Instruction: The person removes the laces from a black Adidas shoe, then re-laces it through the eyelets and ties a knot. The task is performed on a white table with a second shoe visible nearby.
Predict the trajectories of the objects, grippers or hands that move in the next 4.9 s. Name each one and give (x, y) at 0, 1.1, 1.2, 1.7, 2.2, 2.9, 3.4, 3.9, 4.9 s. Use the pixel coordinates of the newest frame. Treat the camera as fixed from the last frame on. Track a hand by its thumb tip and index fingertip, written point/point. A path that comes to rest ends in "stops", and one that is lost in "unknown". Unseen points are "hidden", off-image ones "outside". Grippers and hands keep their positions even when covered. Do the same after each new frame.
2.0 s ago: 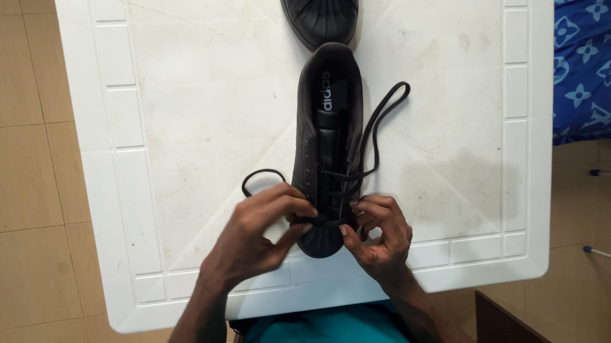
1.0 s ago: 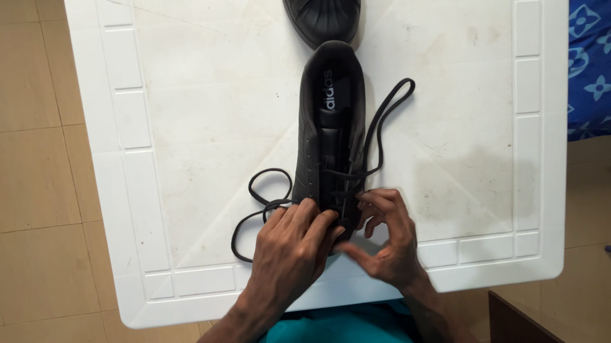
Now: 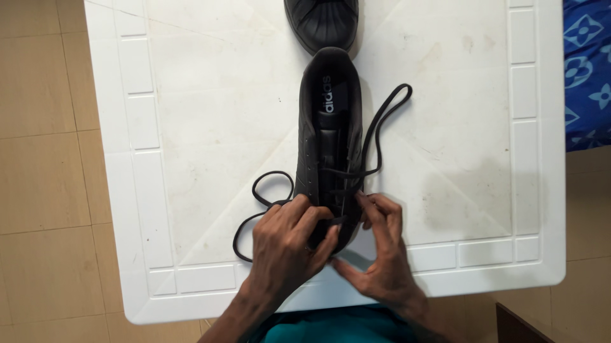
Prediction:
black shoelace: (332, 220) (343, 282) (355, 315) (370, 340) outside hidden (355, 104) (334, 147) (335, 153)
left hand: (334, 225)/(323, 215) (376, 327)/(359, 318) outside/(366, 340) outside outside unknown
right hand: (327, 261)/(362, 191) (305, 244)/(362, 184) (305, 247)/(363, 184) (303, 249)/(356, 187) (330, 261)/(320, 252) (307, 242)/(366, 186) (306, 246)/(370, 184) (304, 242)/(356, 184) (304, 242)/(361, 182)

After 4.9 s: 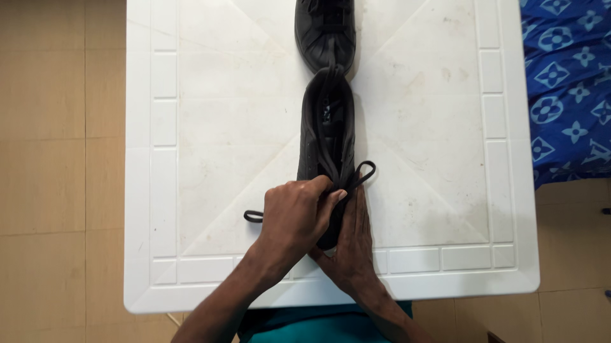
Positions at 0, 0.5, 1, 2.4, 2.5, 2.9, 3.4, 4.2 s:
black shoelace: (330, 162) (332, 163) (329, 158) (330, 122) (331, 131) (341, 139) (342, 141) (339, 117)
left hand: (344, 194)/(325, 204) (340, 186)/(329, 204) (339, 178)/(331, 198) (326, 157)/(297, 163) (325, 182)/(295, 191) (356, 212)/(322, 203) (345, 193)/(340, 190) (347, 140)/(341, 139)

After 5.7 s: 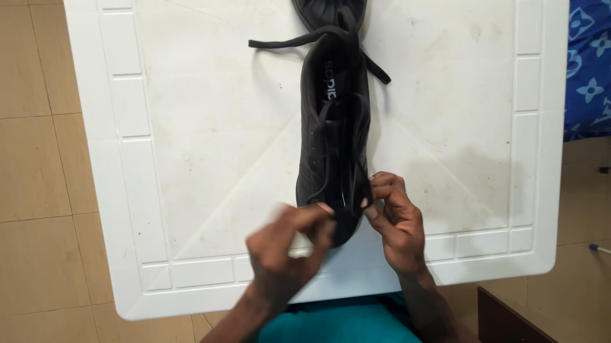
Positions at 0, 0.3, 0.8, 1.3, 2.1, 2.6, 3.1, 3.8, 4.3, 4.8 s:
black shoelace: (357, 119) (356, 115) (354, 117) (351, 120) (348, 121) (344, 116) (341, 113) (327, 113) stops
left hand: (328, 220)/(321, 206) (342, 220)/(343, 195) (349, 226)/(337, 222) (342, 220)/(338, 203) (344, 223)/(337, 203) (310, 223)/(295, 221) (312, 209)/(309, 209) (265, 210)/(279, 209) (304, 219)/(303, 217) (251, 224)/(256, 220)
right hand: (366, 206)/(362, 203) (369, 205)/(362, 205) (366, 208)/(361, 205) (375, 204)/(367, 204) (362, 213)/(366, 201) (389, 197)/(405, 164) (312, 223)/(324, 202) (313, 224)/(324, 208) (320, 220)/(321, 188) (329, 216)/(340, 188)

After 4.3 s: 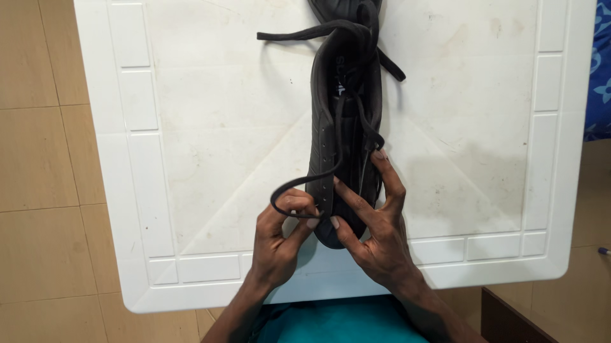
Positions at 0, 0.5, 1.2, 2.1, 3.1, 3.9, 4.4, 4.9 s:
black shoelace: (341, 112) (341, 112) (321, 64) (405, 92) (382, 47) (389, 260) (363, 249) (348, 250)
left hand: (315, 220)/(314, 218) (263, 223)/(267, 219) outside/(33, 269) (311, 78)/(308, 50) (272, 62)/(289, 14) (292, 261)/(299, 258) (279, 259)/(288, 246) (282, 198)/(283, 184)
right hand: (330, 221)/(333, 188) (341, 217)/(352, 189) outside (428, 122)/(420, 90) (381, 83)/(395, 31) (475, 253)/(481, 239) (423, 254)/(411, 234) (407, 203)/(399, 199)

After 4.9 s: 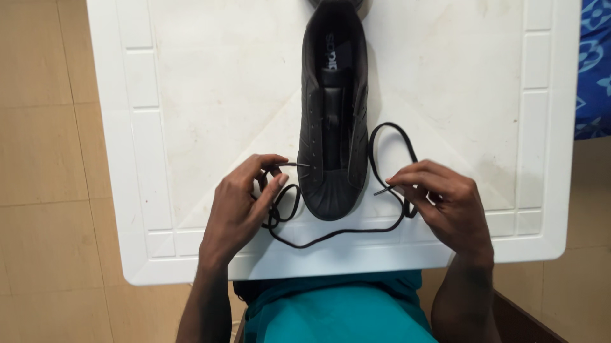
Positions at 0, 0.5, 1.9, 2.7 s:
black shoelace: (344, 231) (341, 238) (337, 250) (333, 262)
left hand: (282, 179)/(283, 168) (292, 181)/(299, 173) (356, 173)/(358, 158) (354, 147)/(363, 141)
right hand: (399, 186)/(391, 182) (376, 188)/(378, 185) (359, 177)/(363, 165) (353, 163)/(361, 147)

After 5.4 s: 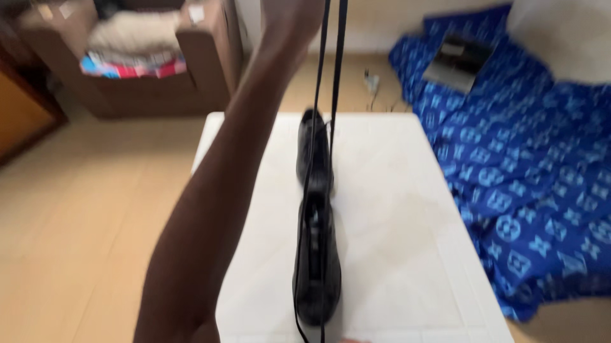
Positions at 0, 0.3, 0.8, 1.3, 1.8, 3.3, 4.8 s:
black shoelace: hidden hidden (304, 305) (300, 328) outside (315, 336) (314, 342)
right hand: (319, 333)/(316, 316) outside/(330, 326) (341, 298)/(346, 275) (329, 295)/(333, 277) outside/(437, 340) (334, 298)/(334, 292) (331, 302)/(332, 299)

